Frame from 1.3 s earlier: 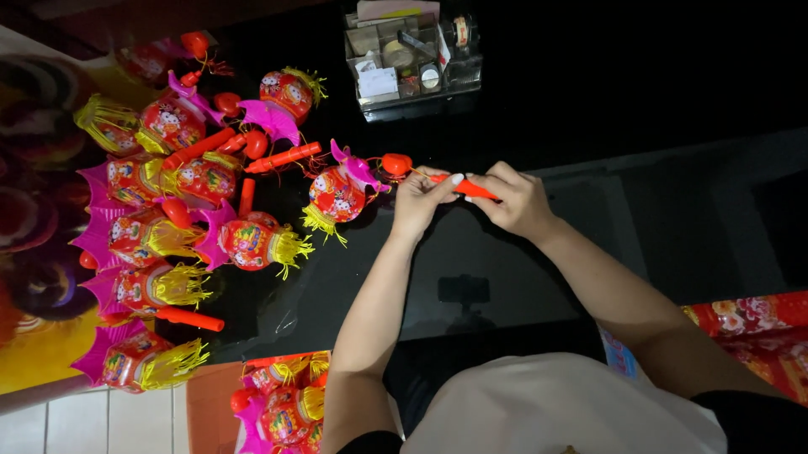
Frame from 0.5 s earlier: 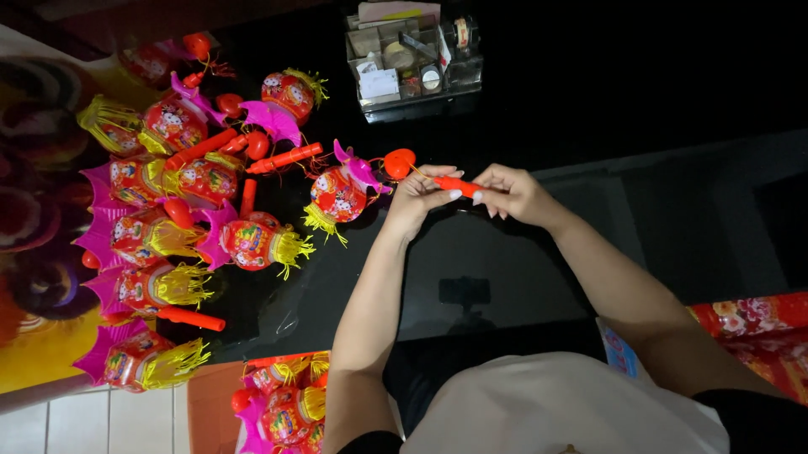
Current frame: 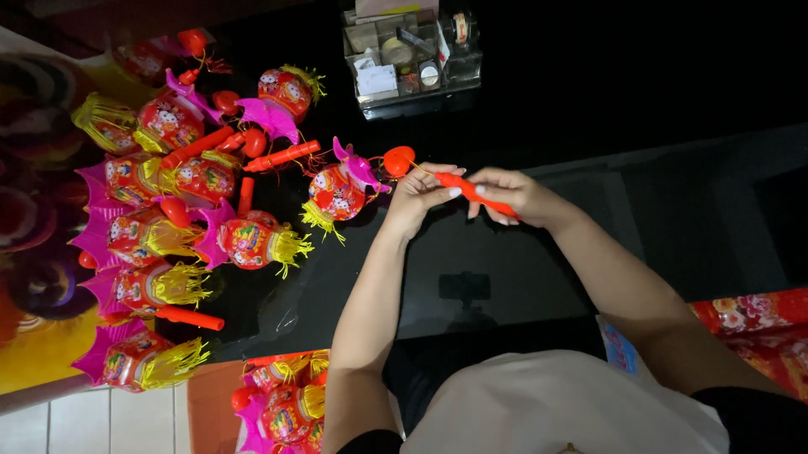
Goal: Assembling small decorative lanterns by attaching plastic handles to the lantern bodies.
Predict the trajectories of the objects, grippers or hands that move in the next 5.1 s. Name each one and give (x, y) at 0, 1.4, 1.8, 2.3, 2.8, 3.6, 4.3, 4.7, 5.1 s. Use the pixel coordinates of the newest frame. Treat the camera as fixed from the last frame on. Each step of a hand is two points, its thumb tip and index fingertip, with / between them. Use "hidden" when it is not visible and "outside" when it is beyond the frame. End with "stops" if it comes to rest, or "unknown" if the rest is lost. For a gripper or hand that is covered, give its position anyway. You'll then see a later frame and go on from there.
red plastic tube handle: (484, 198) (471, 196) (466, 189) (472, 197) (466, 190) stops
left hand: (462, 193)/(455, 167) (457, 189)/(450, 163) (456, 184)/(448, 161) (452, 187)/(448, 164) (453, 183)/(444, 162) (452, 173)/(450, 156) (457, 182)/(458, 164) stops
right hand: (476, 190)/(462, 189) (468, 195)/(462, 190) (464, 201)/(465, 175) (477, 184)/(462, 202) (465, 201)/(458, 184) (469, 189)/(456, 184) (468, 192)/(467, 208) (469, 192)/(470, 212) (467, 190)/(474, 215)

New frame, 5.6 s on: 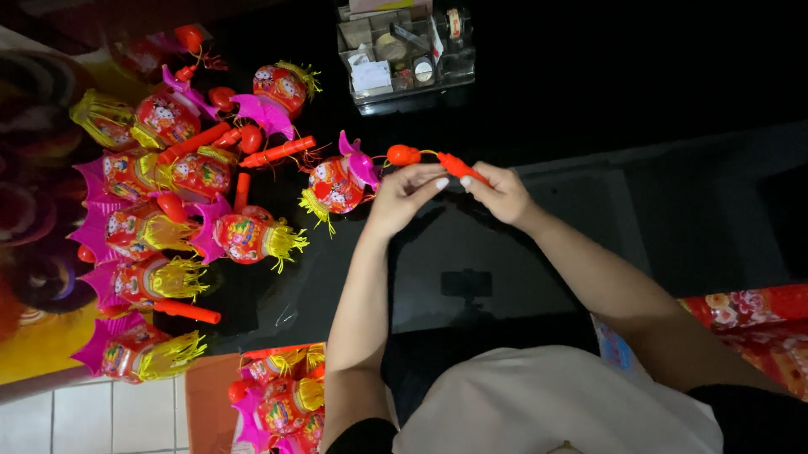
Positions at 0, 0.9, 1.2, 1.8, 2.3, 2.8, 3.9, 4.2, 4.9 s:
red lantern with pink roof and yellow tassel: (337, 184) (403, 196) (418, 213) (428, 226) (429, 225) (443, 218) (445, 232) (448, 233) (449, 264)
red plastic tube handle: (471, 177) (502, 179) (506, 201) (494, 205) (492, 204) (481, 217) (478, 233) (482, 251) (504, 220)
left hand: (446, 184)/(446, 168) (425, 211)/(385, 180) (406, 224)/(395, 205) (449, 255)/(404, 200) (446, 265)/(414, 209) (456, 259)/(402, 196) (468, 254)/(422, 213) (472, 261)/(427, 210) (442, 281)/(440, 259)
right hand: (465, 177)/(468, 190) (494, 163)/(483, 166) (505, 186)/(491, 188) (494, 199)/(485, 188) (488, 210)/(489, 199) (477, 232)/(483, 215) (473, 239)/(469, 226) (477, 248)/(478, 242) (499, 236)/(490, 234)

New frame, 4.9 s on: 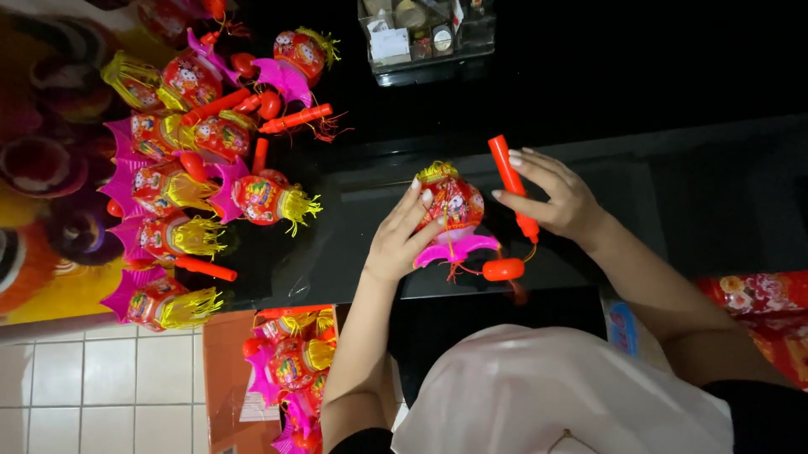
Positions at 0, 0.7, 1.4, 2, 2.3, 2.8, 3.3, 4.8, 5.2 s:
red lantern with pink roof and yellow tassel: (451, 209) (413, 186) (368, 174) stops
red plastic tube handle: (511, 183) (495, 174) (500, 171) (494, 161) (492, 164) (484, 148) stops
left hand: (447, 243)/(446, 220) (384, 174)/(418, 178) (485, 207)/(478, 182) (483, 149)/(491, 130) (477, 148)/(486, 130) (458, 140)/(458, 123) (448, 135)/(450, 122) stops
right hand: (505, 199)/(496, 196) (493, 163)/(472, 162) (495, 152)/(481, 172) (488, 153)/(477, 160) (493, 151)/(474, 152) (489, 153)/(483, 149) (495, 152)/(498, 139) (492, 151)/(497, 137) (492, 154)/(492, 151)

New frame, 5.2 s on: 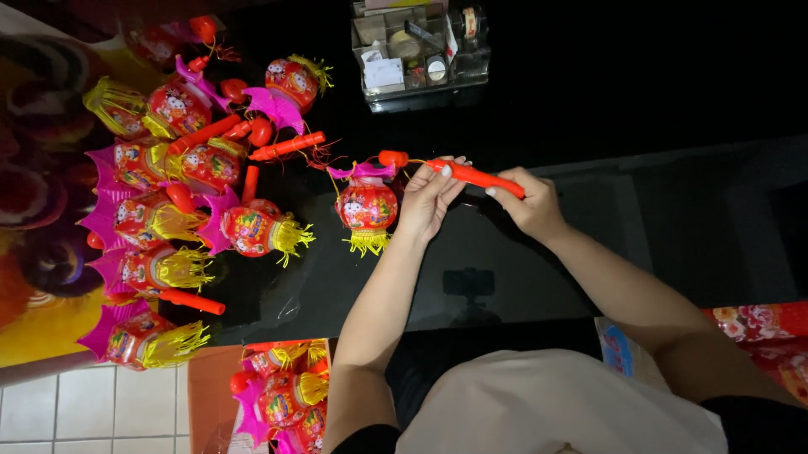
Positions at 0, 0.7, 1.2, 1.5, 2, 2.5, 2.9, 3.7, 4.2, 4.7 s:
red plastic tube handle: (484, 178) (486, 175) (467, 204) (466, 214) (530, 151) (469, 187) (476, 168) (495, 164) (463, 187) (471, 188)
blue and white battery: hidden hidden (440, 171) (438, 183) (443, 190) (438, 189) (435, 168) (398, 142) stops
blue and white battery: hidden hidden hidden hidden (457, 198) (456, 188) (462, 157) (460, 146) stops
left hand: (450, 167)/(452, 154) (448, 165)/(451, 153) (428, 160)/(439, 156) (428, 160)/(442, 155) (437, 162)/(458, 162) (436, 169)/(449, 161) (412, 159)/(418, 155) (437, 157)/(441, 157) (430, 159)/(439, 153) (439, 163)/(439, 150)
right hand: (492, 188)/(493, 186) (493, 185)/(501, 172) (473, 216)/(472, 211) (466, 225)/(468, 206) (557, 118)/(540, 127) (455, 199)/(453, 172) (455, 167)/(448, 150) (484, 138)/(480, 133) (474, 197)/(467, 201) (474, 200)/(479, 182)

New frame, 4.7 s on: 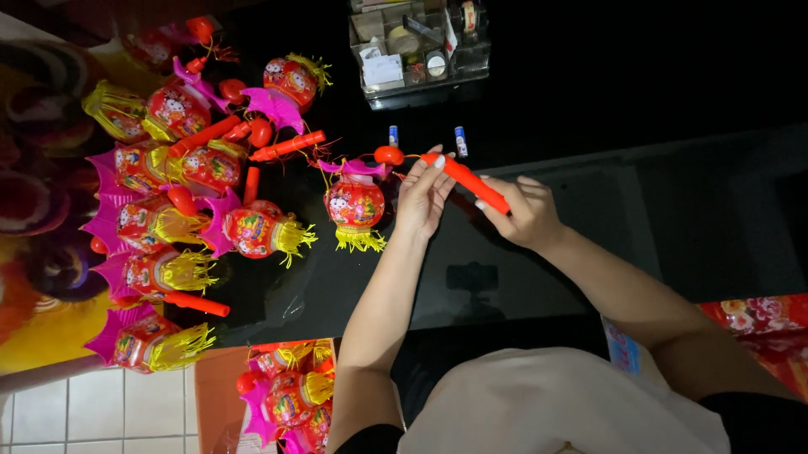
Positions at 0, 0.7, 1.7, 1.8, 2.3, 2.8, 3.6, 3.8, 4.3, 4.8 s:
right hand: (478, 196)/(483, 178) (478, 196)/(487, 186) (485, 193)/(489, 201) (487, 192)/(489, 208) (485, 191)/(484, 203) (499, 172)/(486, 202) (492, 187)/(490, 194) (488, 190)/(492, 183) (483, 192)/(488, 172) (479, 200)/(481, 179)

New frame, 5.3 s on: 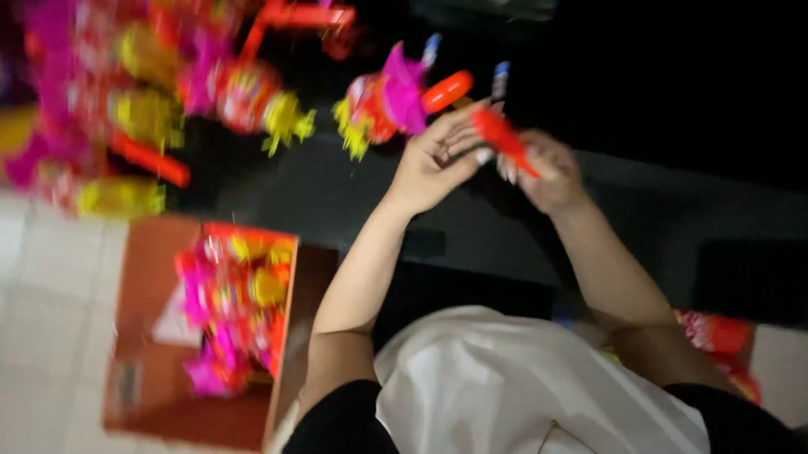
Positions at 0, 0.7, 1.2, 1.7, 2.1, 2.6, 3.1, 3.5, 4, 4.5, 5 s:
red lantern with pink roof and yellow tassel: (379, 106) (262, 286) (227, 284) (251, 274) stops
red plastic tube handle: (508, 144) (235, 232) (240, 256) (261, 246) hidden hidden hidden hidden hidden hidden hidden
red lantern with pink roof, tassel and handle: outside outside outside outside outside outside outside outside (543, 108) (603, 7) outside
left hand: (489, 159)/(484, 105) (282, 295)/(256, 281) (258, 275)/(197, 301) (293, 218)/(223, 217) (351, 93)/(304, 68) outside outside outside (485, 88)/(510, 32) (524, 42)/(548, 19) (537, 147)/(541, 6)
right hand: (528, 148)/(514, 135) (285, 242)/(279, 233) (286, 293)/(259, 273) (452, 298)/(428, 291) (471, 294)/(445, 276) (507, 287)/(480, 270) (506, 286)/(476, 274) (494, 298)/(463, 291) (531, 190)/(585, 110) (527, 84)/outside (559, 97)/(588, 33)

